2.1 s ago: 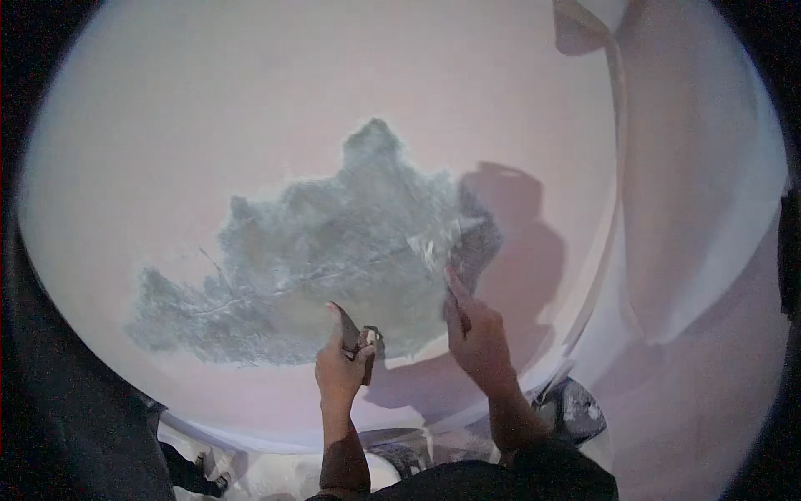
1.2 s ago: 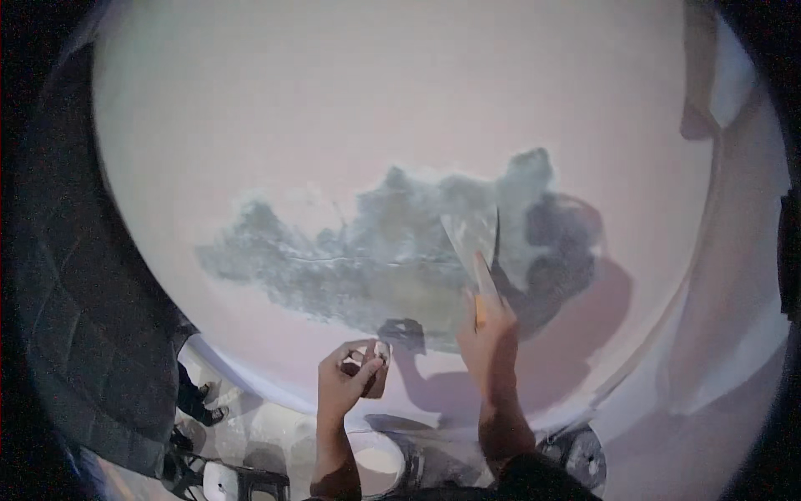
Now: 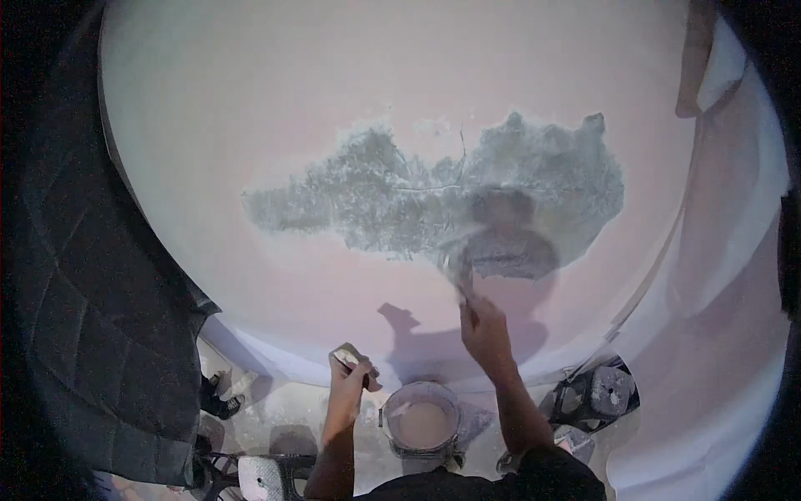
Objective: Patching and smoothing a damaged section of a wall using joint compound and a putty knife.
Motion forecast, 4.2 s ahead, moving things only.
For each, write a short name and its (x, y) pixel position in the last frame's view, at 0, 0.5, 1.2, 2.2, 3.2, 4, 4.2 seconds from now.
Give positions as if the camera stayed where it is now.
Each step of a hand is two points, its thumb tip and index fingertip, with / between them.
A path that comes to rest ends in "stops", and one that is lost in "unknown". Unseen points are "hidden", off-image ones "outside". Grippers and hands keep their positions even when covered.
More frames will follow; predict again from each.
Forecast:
putty knife with orange handle: (462, 282) (448, 213) (431, 206) (438, 196) (438, 202) (484, 202) (480, 200)
folded reddish-brown sandpaper: (354, 364) (362, 330) (304, 323) (307, 319) (297, 313) (388, 249) (392, 181)
left hand: (368, 363)/(355, 356) (377, 332)/(367, 322) (318, 325)/(311, 321) (319, 322)/(313, 316) (310, 316)/(304, 309) (405, 251)/(395, 239) (407, 192)/(396, 184)
right hand: (464, 308)/(464, 287) (447, 231)/(450, 211) (426, 226)/(433, 207) (429, 213)/(439, 192) (435, 220)/(440, 199) (485, 233)/(487, 199) (482, 233)/(484, 205)

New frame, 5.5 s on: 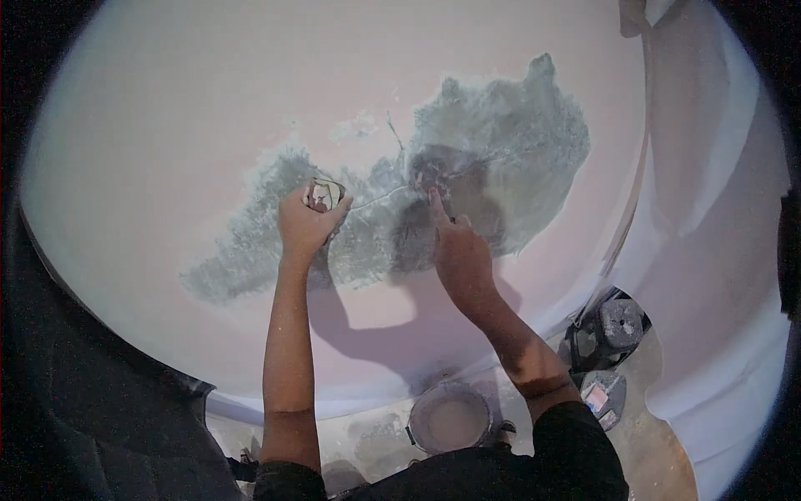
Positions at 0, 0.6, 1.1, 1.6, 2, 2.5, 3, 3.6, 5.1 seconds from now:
putty knife with orange handle: (434, 197) (418, 197) (420, 190) (417, 194) (415, 194) (410, 195) (387, 219) (381, 208) (366, 220)
folded reddish-brown sandpaper: (324, 195) (322, 195) (329, 194) (330, 191) (332, 191) (333, 190) (311, 211) (289, 230) (276, 246)
left hand: (349, 201)/(326, 199) (348, 201)/(327, 198) (352, 198)/(329, 196) (352, 197)/(329, 190) (352, 197)/(333, 189) (353, 199)/(330, 187) (329, 218)/(311, 208) (309, 241)/(288, 232) (294, 254)/(277, 249)
right hand: (442, 234)/(439, 191) (431, 237)/(423, 187) (427, 234)/(422, 184) (427, 234)/(420, 193) (420, 229)/(415, 187) (417, 232)/(410, 188) (393, 247)/(389, 213) (390, 246)/(385, 201) (373, 249)/(365, 229)

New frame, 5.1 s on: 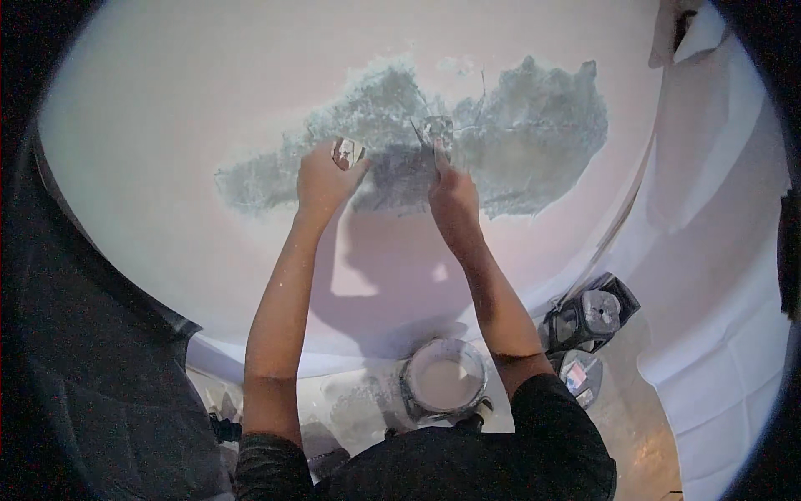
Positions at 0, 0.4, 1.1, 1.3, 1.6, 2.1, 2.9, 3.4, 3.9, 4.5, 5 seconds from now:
putty knife with orange handle: (439, 148) (440, 135) (452, 148) (443, 149) (418, 118) (396, 121) (584, 298) (620, 322) (590, 341) (593, 356) (569, 388)
folded reddish-brown sandpaper: (347, 154) (341, 152) (345, 161) (346, 170) (315, 172) (307, 182) (532, 289) (605, 313) (579, 336) (503, 401) (542, 396)
left hand: (366, 164)/(345, 158) (361, 160)/(338, 157) (370, 169)/(344, 162) (367, 176)/(343, 162) (337, 183)/(320, 170) (330, 187)/(314, 178) (537, 276)/(537, 273) (613, 297)/(612, 298) (589, 325)/(576, 330) (502, 393)/(504, 396) (543, 392)/(542, 388)
right hand: (439, 175)/(437, 155) (437, 168)/(438, 145) (454, 171)/(451, 140) (446, 173)/(441, 144) (415, 147)/(415, 148) (408, 145)/(407, 125) (589, 313)/(588, 312) (623, 335)/(621, 316) (600, 351)/(591, 340) (610, 366)/(599, 363) (588, 391)/(575, 387)

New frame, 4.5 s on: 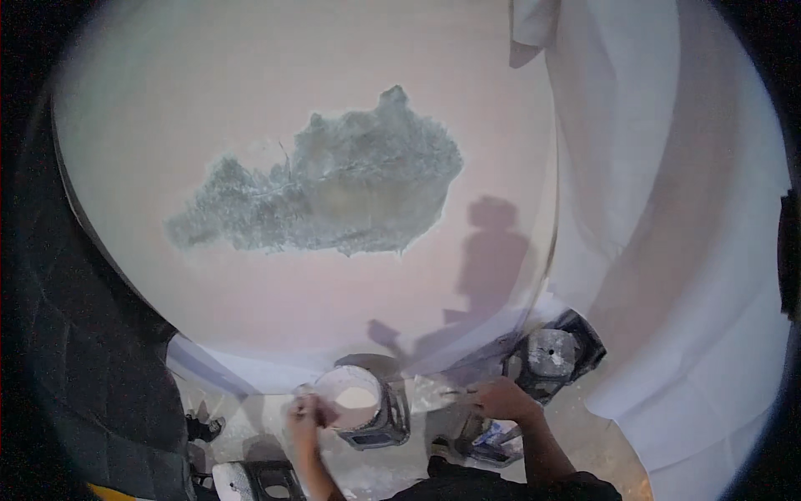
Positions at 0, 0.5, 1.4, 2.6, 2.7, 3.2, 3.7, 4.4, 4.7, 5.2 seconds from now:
putty knife with orange handle: (451, 397) (408, 423) (434, 295) (329, 219) (333, 204) (337, 178) (327, 178) stops
folded reddish-brown sandpaper: (315, 410) (365, 420) (357, 301) (276, 338) (270, 328) (248, 331) (232, 345) stops
left hand: (313, 401)/(319, 406) (361, 416)/(370, 414) (364, 301)/(362, 297) (284, 337)/(281, 337) (278, 329)/(277, 327) (256, 334)/(253, 333) (237, 346)/(236, 344) stops
right hand: (474, 412)/(461, 406) (432, 433)/(417, 425) (442, 306)/(435, 297) (322, 233)/(328, 227) (324, 205)/(331, 204) (327, 168)/(333, 177) (317, 162)/(323, 173) (320, 166)/(325, 181) (321, 163)/(327, 174) (317, 161)/(326, 171)

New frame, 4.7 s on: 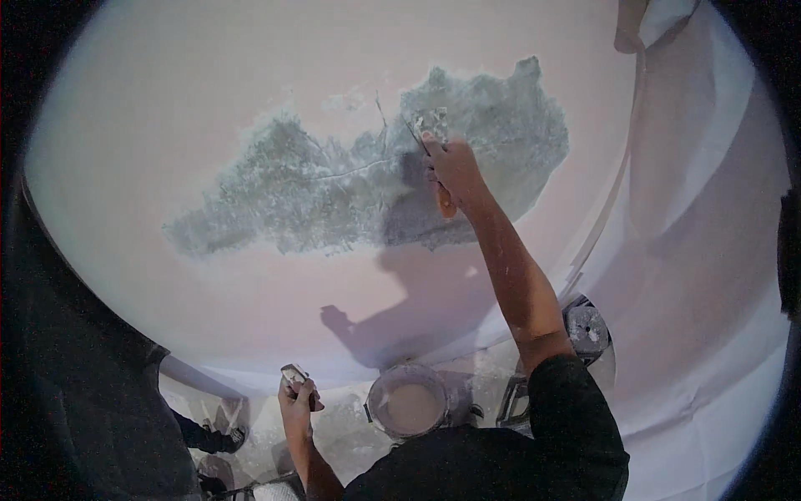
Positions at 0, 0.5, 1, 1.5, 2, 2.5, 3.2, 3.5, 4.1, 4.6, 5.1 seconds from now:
putty knife with orange handle: (437, 155) (434, 154) (463, 202) (506, 255) (439, 345) (437, 365) (433, 369) (487, 337) (552, 276) (547, 267) (532, 277)
folded reddish-brown sandpaper: (298, 382) (299, 387) (305, 390) (324, 370) (399, 342) (414, 362) (411, 368) (453, 335) (539, 274) (503, 257) (479, 260)
left hand: (309, 382)/(304, 384) (310, 387)/(305, 385) (312, 389)/(308, 390) (327, 370)/(326, 360) (396, 356)/(398, 334) (420, 375)/(414, 360) (414, 368)/(405, 362) (453, 332)/(446, 335) (545, 272)/(539, 265) (512, 261)/(501, 256) (494, 266)/(479, 262)
right hand: (426, 135)/(430, 150) (422, 133)/(432, 147) (451, 175)/(456, 184) (495, 241)/(501, 251) (431, 360)/(435, 339) (433, 382)/(432, 364) (429, 384)/(429, 367) (494, 344)/(485, 330) (550, 285)/(549, 274) (548, 272)/(545, 270) (532, 285)/(527, 280)

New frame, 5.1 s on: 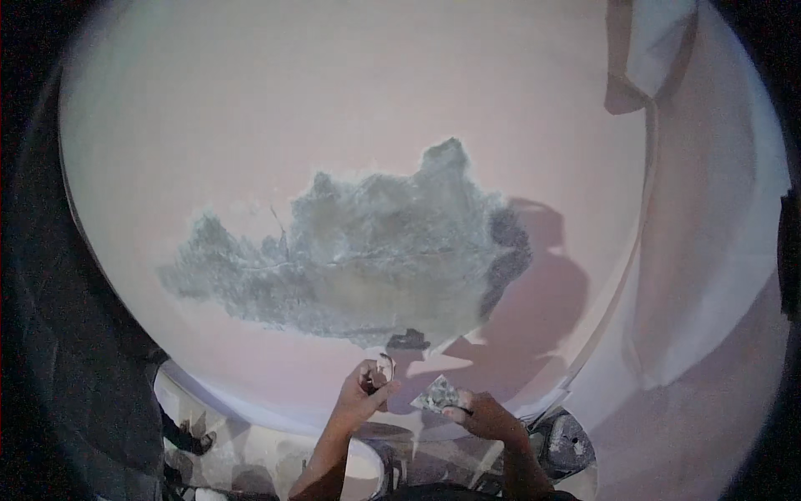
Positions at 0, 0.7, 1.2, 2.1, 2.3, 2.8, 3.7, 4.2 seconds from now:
putty knife with orange handle: (453, 402) (380, 264) (361, 252) (386, 257) (380, 251) (384, 246) (386, 248) (444, 283)
folded reddish-brown sandpaper: (380, 374) (276, 258) (276, 244) (281, 244) stops
left hand: (395, 384)/(383, 376) (297, 263)/(275, 263) (284, 256)/(267, 244) (275, 257)/(270, 244) stops
right hand: (445, 412)/(452, 402) (366, 251)/(370, 250) (353, 226)/(359, 242) (377, 227)/(385, 241) (370, 221)/(377, 236) (371, 214)/(380, 230) (370, 214)/(383, 228) (430, 262)/(437, 274)

